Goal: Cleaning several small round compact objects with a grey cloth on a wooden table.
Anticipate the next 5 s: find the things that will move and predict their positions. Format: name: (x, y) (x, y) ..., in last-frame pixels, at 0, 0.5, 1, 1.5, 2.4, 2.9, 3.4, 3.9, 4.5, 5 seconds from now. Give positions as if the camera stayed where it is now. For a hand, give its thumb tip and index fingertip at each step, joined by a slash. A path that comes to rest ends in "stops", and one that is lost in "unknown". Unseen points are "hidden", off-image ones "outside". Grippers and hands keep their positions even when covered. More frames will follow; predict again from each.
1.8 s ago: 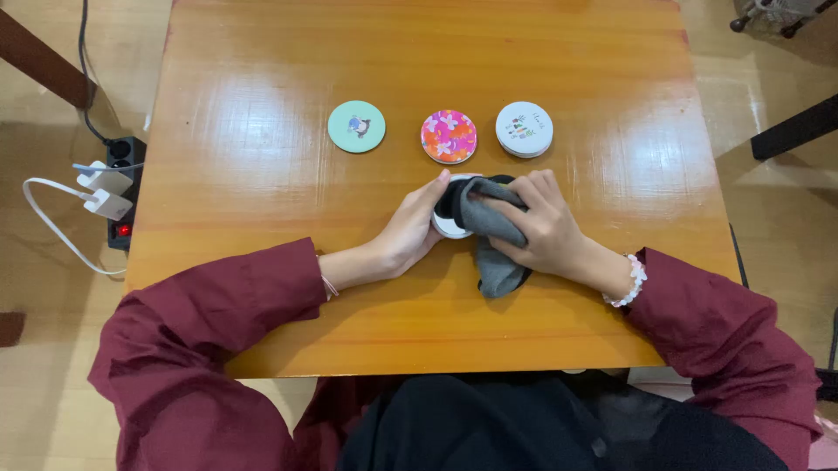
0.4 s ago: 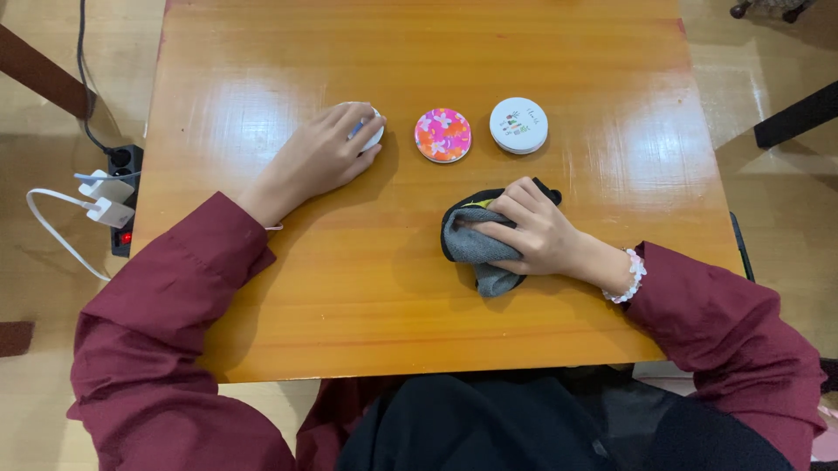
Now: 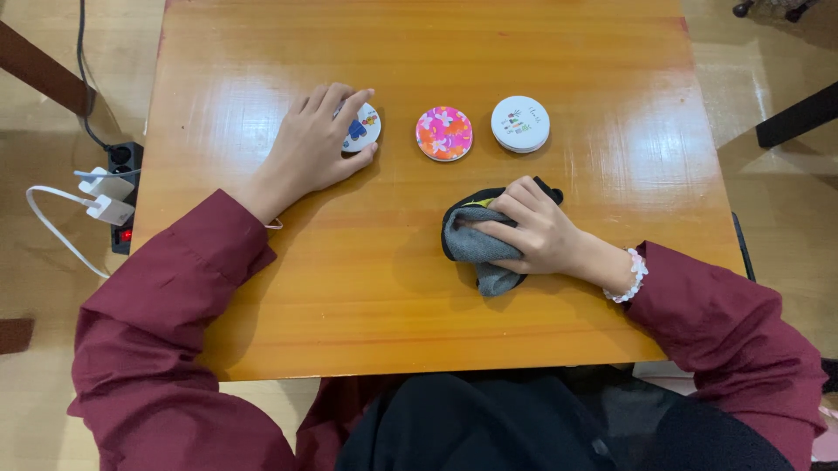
round bright pink and orange floral mirror: (444, 132) (444, 132) (451, 140) (464, 207) (455, 206) (455, 218) (455, 216) (456, 218) (447, 207) (443, 204)
left hand: (370, 147)/(365, 92) (438, 163)/(430, 95) (459, 178)/(457, 95) (482, 242)/(490, 171) (437, 170)/(486, 170) (445, 179)/(482, 189) (442, 185)/(480, 191) (444, 185)/(490, 198) (427, 171)/(481, 185) (422, 164)/(481, 167)
right hand: (484, 255)/(474, 226) (480, 257)/(470, 224) (485, 251)/(476, 215) (491, 244)/(485, 202) (478, 257)/(464, 223) (479, 231)/(475, 193) (481, 245)/(466, 199) (479, 268)/(458, 246) (487, 255)/(472, 223) (488, 251)/(473, 215)

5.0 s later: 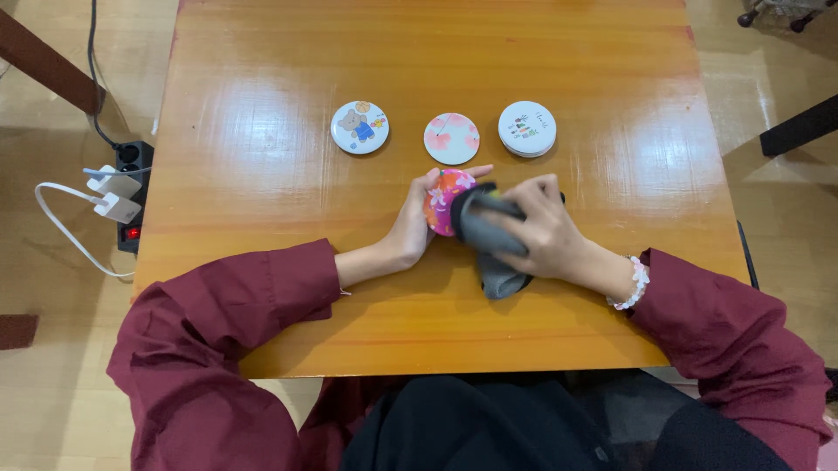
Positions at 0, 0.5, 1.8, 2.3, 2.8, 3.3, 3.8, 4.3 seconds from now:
round bright pink and orange floral mirror: (452, 203) (450, 200) (450, 200) (445, 195) (457, 206) (461, 206) (463, 215) (467, 212)
left hand: (433, 163)/(490, 168) (429, 161)/(486, 166) (428, 164)/(479, 168) (420, 156)/(480, 160) (440, 172)/(478, 185) (444, 169)/(492, 170) (455, 181)/(494, 175) (458, 178)/(505, 174)
right hand: (496, 251)/(482, 214) (495, 243)/(485, 204) (495, 230)/(492, 205) (494, 228)/(490, 199) (493, 220)/(492, 187) (491, 270)/(472, 247) (494, 218)/(495, 180) (492, 271)/(473, 241)

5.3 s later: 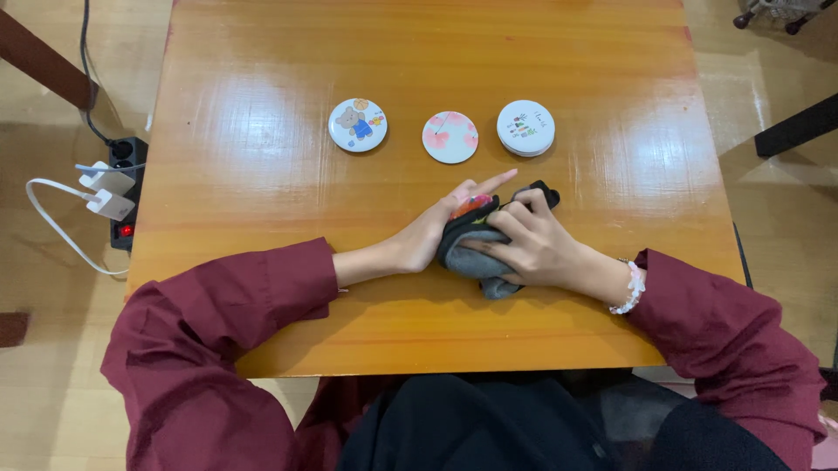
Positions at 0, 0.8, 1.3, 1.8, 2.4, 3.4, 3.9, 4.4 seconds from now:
grey cloth with black trim: (483, 249) (494, 240) (486, 246) (490, 241) (498, 224) (495, 240) (509, 240) (503, 238)
round bright pink and orange floral mirror: (469, 218) (462, 215) (460, 203) (457, 200) (456, 205) (460, 205) (471, 215) (457, 208)
left hand: (465, 188)/(511, 170) (454, 176)/(504, 189) (444, 161)/(492, 189) (435, 158)/(476, 176) (438, 164)/(478, 166) (445, 159)/(494, 163) (459, 173)/(504, 190) (447, 165)/(499, 172)
right hand: (488, 260)/(464, 239) (497, 254)/(480, 218) (491, 263)/(466, 235) (492, 260)/(481, 222) (480, 233)/(493, 184) (499, 237)/(503, 221) (503, 231)/(510, 215) (493, 241)/(502, 201)

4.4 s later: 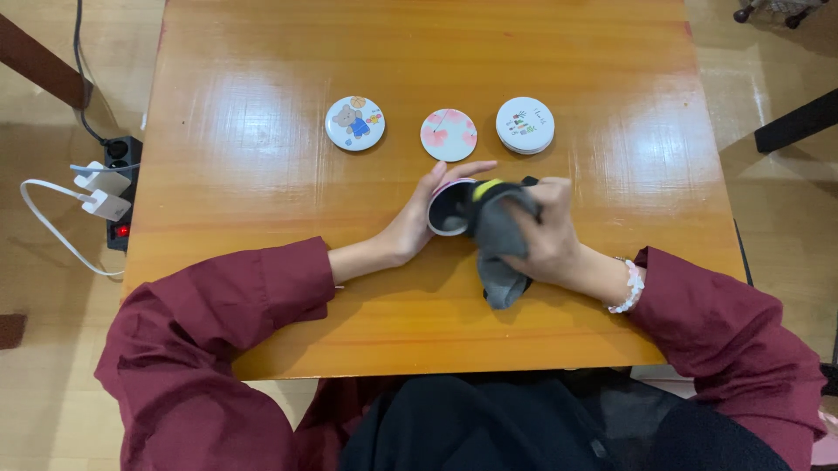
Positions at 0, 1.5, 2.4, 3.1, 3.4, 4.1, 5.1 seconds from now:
grey cloth with black trim: (501, 238) (484, 250) (485, 249) (490, 243) (489, 238) (487, 249) (485, 246)
left hand: (444, 165)/(497, 172) (457, 181)/(497, 201) (452, 175)/(492, 194) (453, 174)/(488, 201) (446, 168)/(487, 182) (441, 169)/(480, 186) (443, 165)/(485, 174)
right hand: (492, 241)/(501, 201) (482, 271)/(462, 244) (494, 266)/(477, 233) (492, 257)/(477, 219) (492, 253)/(483, 210) (491, 261)/(467, 229) (492, 268)/(463, 223)

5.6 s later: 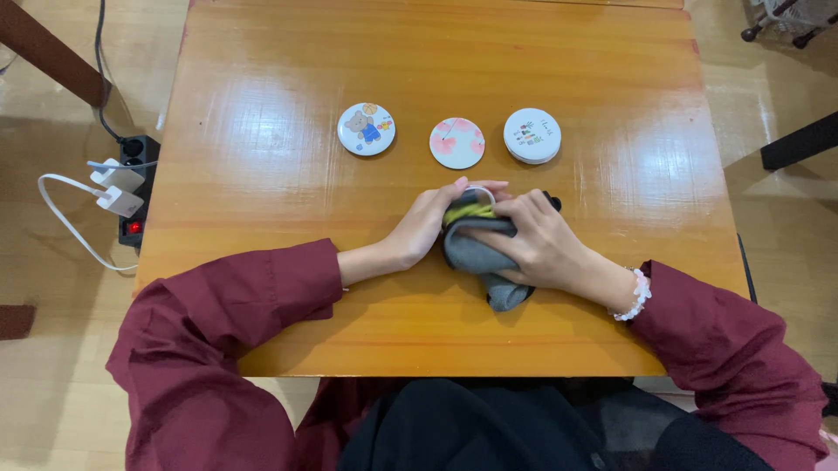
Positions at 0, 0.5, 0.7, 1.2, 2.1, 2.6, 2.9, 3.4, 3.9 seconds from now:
round bright pink and orange floral mirror: (469, 215) (468, 214) (467, 212) (474, 215) (470, 215) (466, 213) (463, 204) (453, 192) (378, 123)
left hand: (462, 176)/(500, 190) (463, 177)/(503, 189) (463, 176)/(505, 186) (469, 184)/(510, 192) (468, 182)/(505, 192) (460, 175)/(499, 191) (450, 168)/(491, 180) (435, 148)/(475, 161) (407, 156)/(407, 91)
right hand: (494, 263)/(474, 230) (488, 267)/(470, 234) (497, 250)/(490, 200) (491, 259)/(479, 212) (496, 254)/(485, 207) (496, 256)/(487, 204) (490, 269)/(468, 231) (492, 264)/(479, 228) (497, 266)/(481, 225)

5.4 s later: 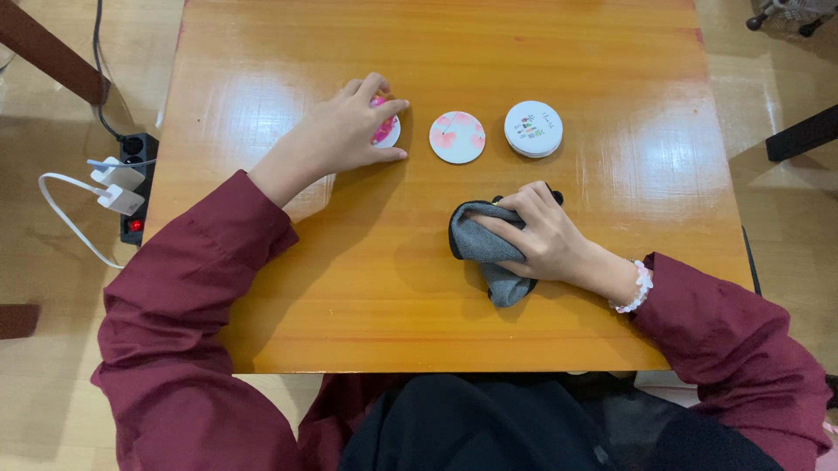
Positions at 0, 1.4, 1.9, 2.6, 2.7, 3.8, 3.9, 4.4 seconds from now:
grey cloth with black trim: (492, 246) (492, 246) (491, 246) (491, 247) (491, 248) (492, 247) (493, 246) (479, 234)
round white mirror with pale pink pattern: (457, 137) (457, 137) (457, 137) (457, 137) (457, 137) (467, 182) (463, 179) (466, 190)
left hand: (404, 160)/(402, 107) (380, 141)/(389, 105) (383, 145)/(393, 111) (465, 159)/(453, 99) (465, 166)/(458, 102) (468, 191)/(470, 183) (462, 187)/(486, 165) (447, 156)/(496, 177)
right hand: (494, 261)/(478, 218) (492, 259)/(477, 219) (495, 259)/(477, 219) (493, 260)/(475, 220) (492, 263)/(474, 221) (495, 262)/(475, 217) (490, 254)/(477, 215) (468, 255)/(457, 203)

